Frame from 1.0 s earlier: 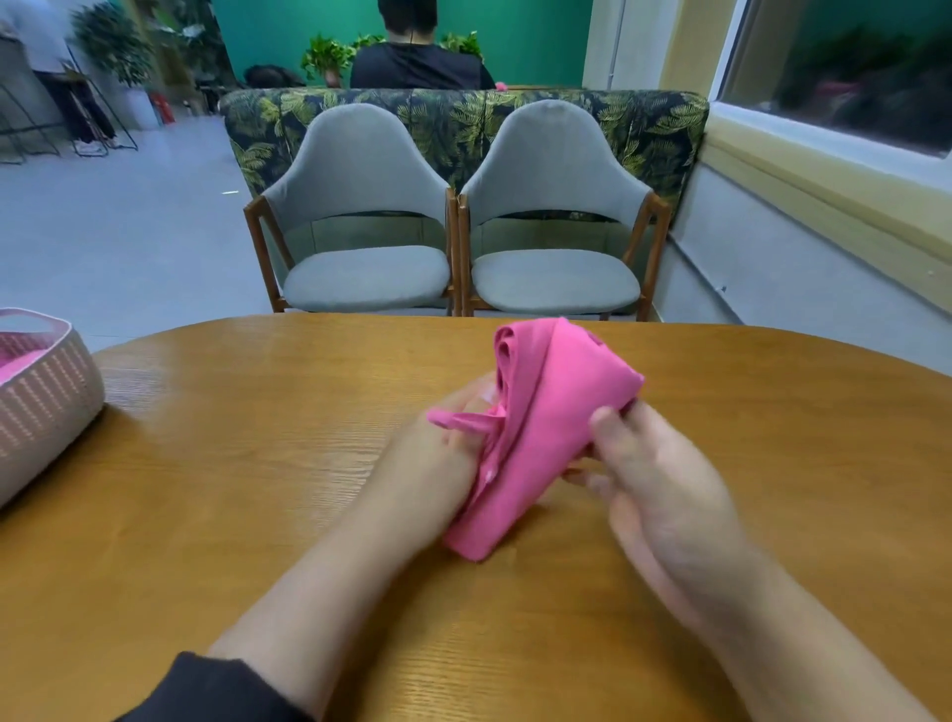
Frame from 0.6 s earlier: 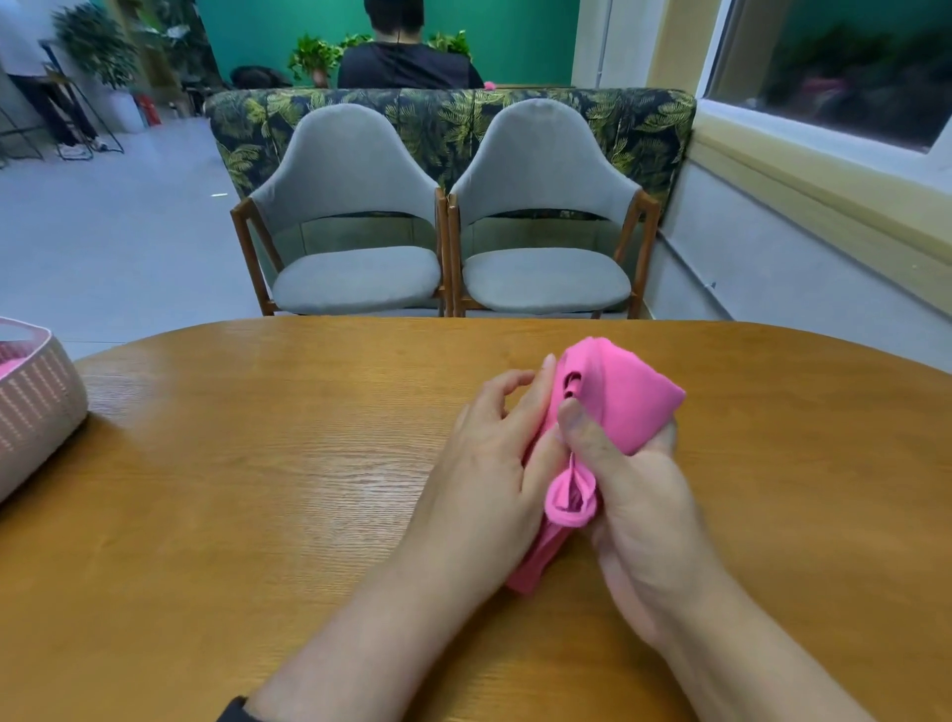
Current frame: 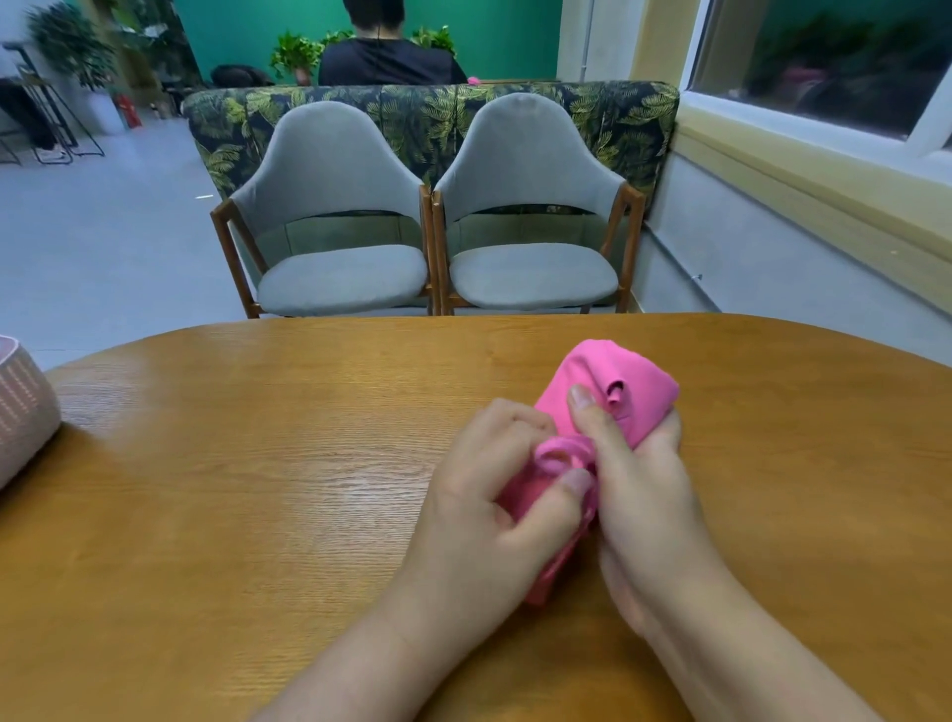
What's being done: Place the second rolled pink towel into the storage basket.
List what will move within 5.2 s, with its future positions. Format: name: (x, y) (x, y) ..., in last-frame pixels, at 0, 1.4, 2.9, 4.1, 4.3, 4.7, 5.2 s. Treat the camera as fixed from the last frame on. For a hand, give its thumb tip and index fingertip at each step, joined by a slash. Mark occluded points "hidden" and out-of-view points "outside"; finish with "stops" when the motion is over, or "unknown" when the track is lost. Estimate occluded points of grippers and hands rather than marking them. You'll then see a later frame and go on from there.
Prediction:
rolled pink towel: (591, 439) (553, 462) (542, 513) (508, 576) (490, 600) (376, 612) (52, 541)
white woven plastic basket: (22, 409) (22, 409) (22, 409) (22, 409) (22, 409) (22, 409) outside
pink elastic band: (562, 456) (491, 425) (471, 486) (467, 554) (446, 575) (312, 551) (21, 458)
left hand: (578, 457)/(574, 472) (529, 455)/(521, 389) (500, 507)/(495, 431) (453, 443)/(407, 434) (381, 447)/(426, 447) (258, 406)/(328, 442) outside
right hand: (575, 395)/(607, 378) (503, 498)/(504, 350) (558, 601)/(544, 445) (508, 581)/(499, 482) (479, 624)/(475, 478) (307, 618)/(344, 480) (22, 507)/(71, 463)

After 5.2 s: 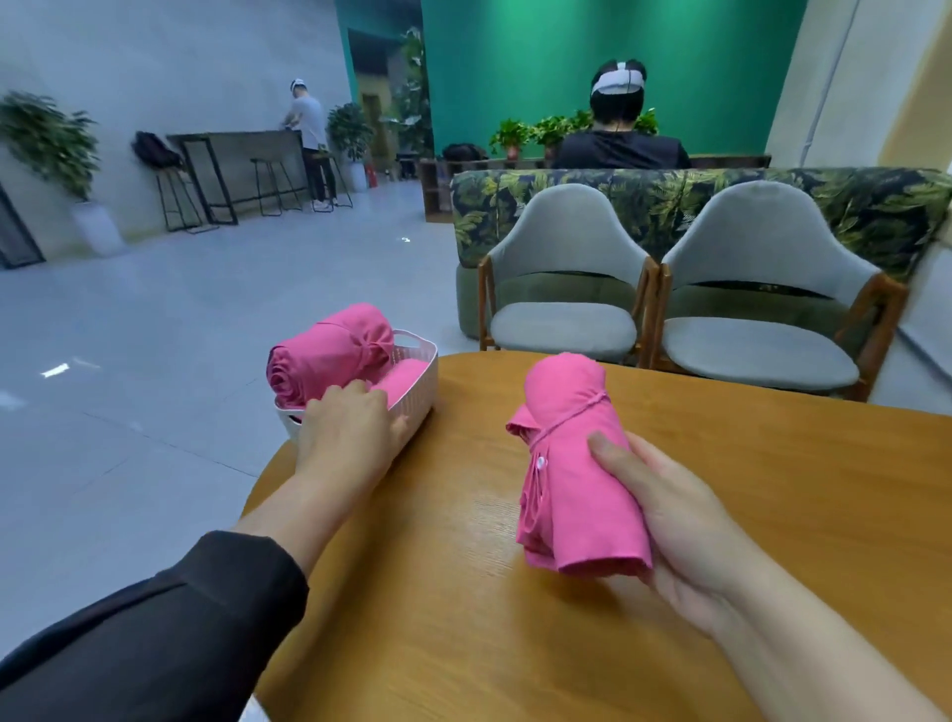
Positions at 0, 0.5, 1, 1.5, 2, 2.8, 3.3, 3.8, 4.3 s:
rolled pink towel: (577, 469) (656, 448) outside (928, 451) (810, 475) (815, 472) (880, 473) (859, 458) (847, 445)
white woven plastic basket: (379, 405) (449, 416) (727, 520) (779, 554) (779, 554) (779, 554) (822, 556) (825, 547) (811, 529)
rolled pink towel: (330, 354) (405, 377) (687, 445) (666, 437) (651, 447) (655, 460) (703, 453) (716, 438) (705, 428)
pink elastic band: (567, 418) (644, 395) outside (909, 386) hidden hidden hidden hidden hidden
left hand: (397, 405)/(377, 402) (496, 449)/(471, 466) (926, 562)/(885, 544) (798, 413)/(759, 430) (699, 415)/(669, 362) (744, 403)/(673, 345) (757, 389)/(716, 357) (762, 386)/(735, 363) (749, 377)/(712, 357)
right hand: (589, 445)/(570, 428) (681, 415)/(649, 408) outside (948, 400)/(905, 382) (792, 456)/(784, 393) (800, 466)/(800, 383) (884, 429)/(876, 379) (882, 427)/(876, 390) (871, 416)/(863, 382)

